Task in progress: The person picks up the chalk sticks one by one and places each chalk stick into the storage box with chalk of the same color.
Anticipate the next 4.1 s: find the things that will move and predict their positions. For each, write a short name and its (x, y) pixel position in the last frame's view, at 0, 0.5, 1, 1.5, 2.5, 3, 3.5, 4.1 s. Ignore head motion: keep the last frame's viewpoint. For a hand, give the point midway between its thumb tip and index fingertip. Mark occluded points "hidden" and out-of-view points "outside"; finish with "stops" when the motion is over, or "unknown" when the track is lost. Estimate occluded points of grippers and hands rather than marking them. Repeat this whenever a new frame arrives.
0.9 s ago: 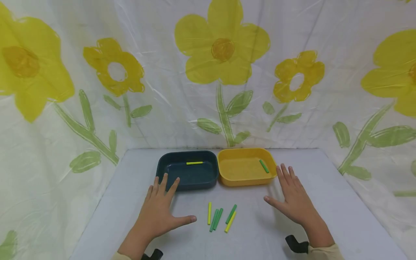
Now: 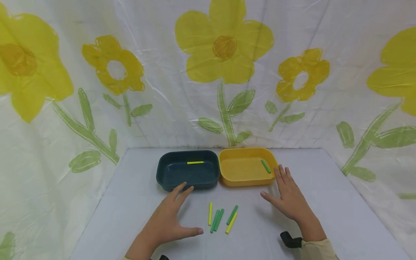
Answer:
left hand: (196, 207) (198, 210) (202, 215) (208, 218) (213, 221) stops
right hand: (267, 179) (267, 176) (263, 172) (258, 169) unknown

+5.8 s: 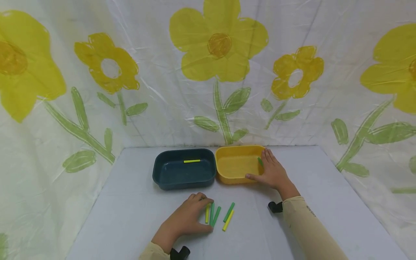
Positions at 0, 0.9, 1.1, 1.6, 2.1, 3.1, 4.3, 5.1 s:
green chalk stick: (212, 214) (216, 208) (217, 206) (217, 200) (219, 197) (218, 188) (222, 174) (224, 169)
left hand: (212, 216) (216, 209) (216, 206) (216, 200) (218, 198) (218, 188) (221, 174) (222, 169)

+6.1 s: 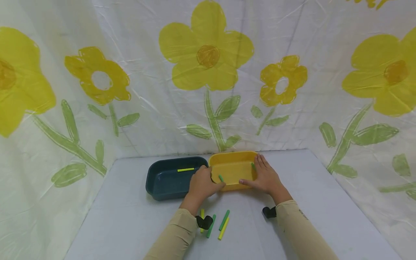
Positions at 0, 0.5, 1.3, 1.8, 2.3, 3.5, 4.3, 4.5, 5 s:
left hand: (216, 178) (217, 177) (218, 189) (217, 200) (218, 217) (213, 228) stops

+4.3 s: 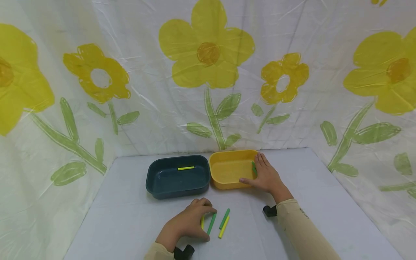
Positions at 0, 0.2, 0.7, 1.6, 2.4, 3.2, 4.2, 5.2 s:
green chalk stick: (212, 224) (212, 224) (213, 221) (216, 209) (218, 200) (221, 194) (221, 190) (221, 187)
left hand: (213, 227) (213, 227) (214, 225) (217, 210) (219, 200) (221, 193) (221, 190) (222, 188)

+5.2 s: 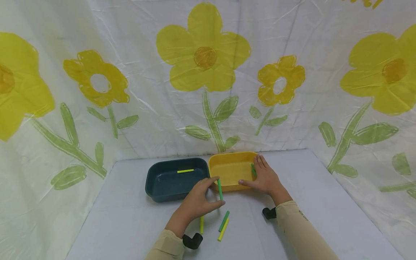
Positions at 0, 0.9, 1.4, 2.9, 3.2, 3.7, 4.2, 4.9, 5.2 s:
green chalk stick: (220, 189) (219, 184) (216, 179) (218, 174) (217, 177) (229, 177) stops
left hand: (220, 190) (219, 184) (216, 178) (217, 174) (216, 175) (219, 177) (219, 184) (221, 203) (223, 212)

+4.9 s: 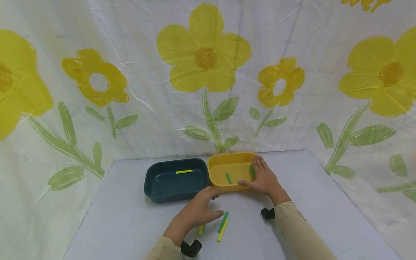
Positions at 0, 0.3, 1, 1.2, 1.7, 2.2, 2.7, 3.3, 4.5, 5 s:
left hand: (221, 204) (223, 213) (222, 222) (222, 222) (222, 222) (221, 223) (222, 224) (223, 224) (223, 222) (225, 217)

